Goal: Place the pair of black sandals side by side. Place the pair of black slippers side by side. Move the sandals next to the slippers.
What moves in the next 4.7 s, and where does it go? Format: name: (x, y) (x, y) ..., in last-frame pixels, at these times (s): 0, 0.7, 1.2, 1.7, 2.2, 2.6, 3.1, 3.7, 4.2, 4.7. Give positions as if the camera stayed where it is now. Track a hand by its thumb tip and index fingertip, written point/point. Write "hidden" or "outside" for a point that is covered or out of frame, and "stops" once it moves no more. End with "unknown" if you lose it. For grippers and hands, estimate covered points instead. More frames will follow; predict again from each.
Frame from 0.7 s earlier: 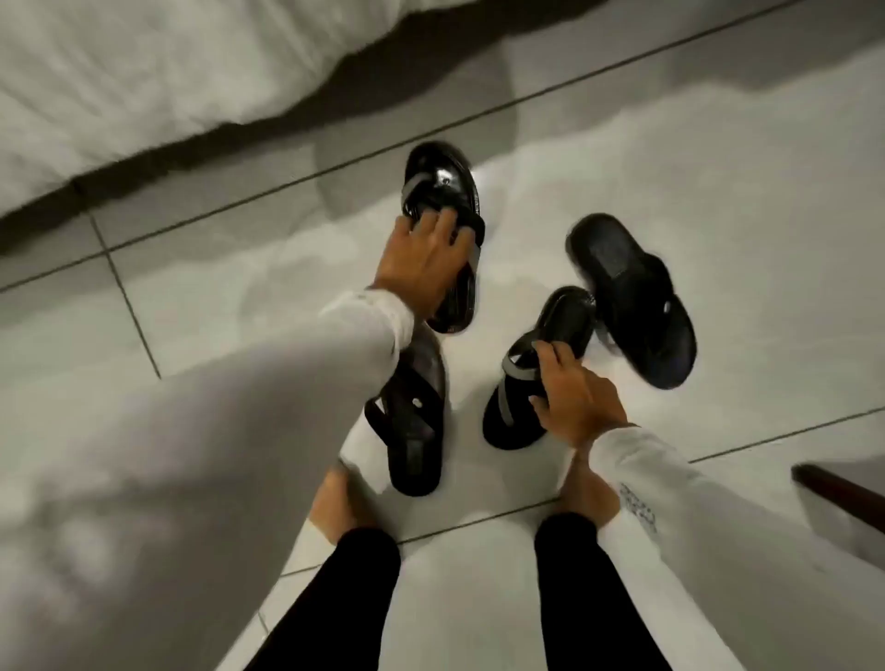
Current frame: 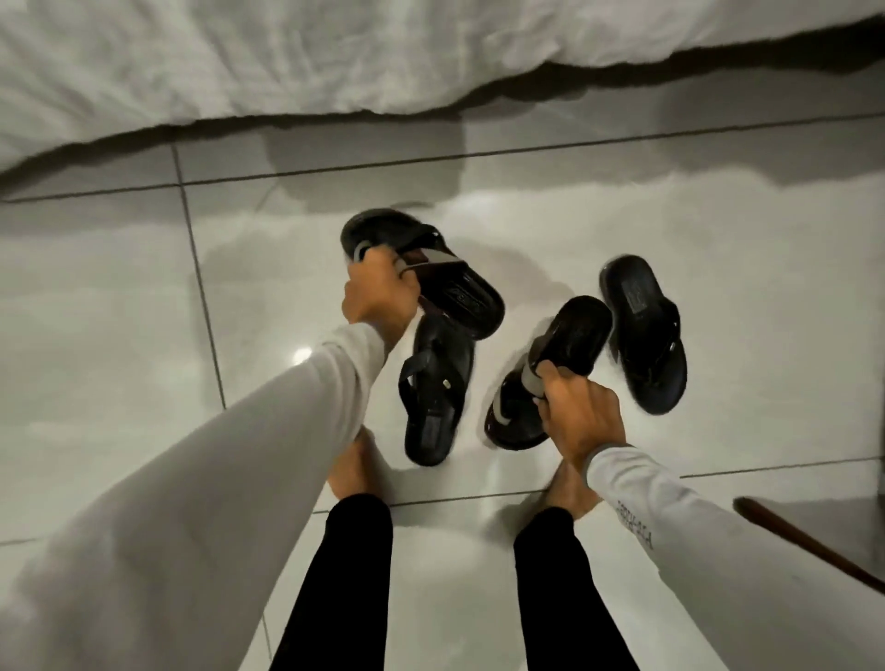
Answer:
black sandal with grey straps: (422, 273) (270, 328) stops
black sandal with grey straps: (549, 371) (332, 337) (332, 329) stops
black flip-flop slipper: (437, 387) (437, 387) (437, 387) (437, 375) (488, 336) (503, 316) (503, 312) (580, 252) stops
black flip-flop slipper: (644, 333) (644, 333) (644, 333) (644, 328) (636, 318) (574, 310) (574, 309) (646, 248) (642, 273) (642, 273)
left hand: (404, 271)/(400, 271) (242, 332)/(260, 337) (322, 393)/(319, 388) (461, 370)/(457, 384) (493, 370)/(491, 355) (528, 356)/(528, 326) (540, 343)/(513, 292) (620, 283)/(595, 228) (531, 353)/(508, 294) (247, 346)/(236, 290)
right hand: (538, 397)/(542, 370) (330, 363)/(313, 329) (451, 399)/(446, 349) (639, 350)/(689, 353) (642, 343)/(665, 346) (577, 344)/(598, 344) (585, 348)/(591, 300) (671, 277)/(672, 227) (590, 315)/(598, 249) (321, 370)/(306, 292)

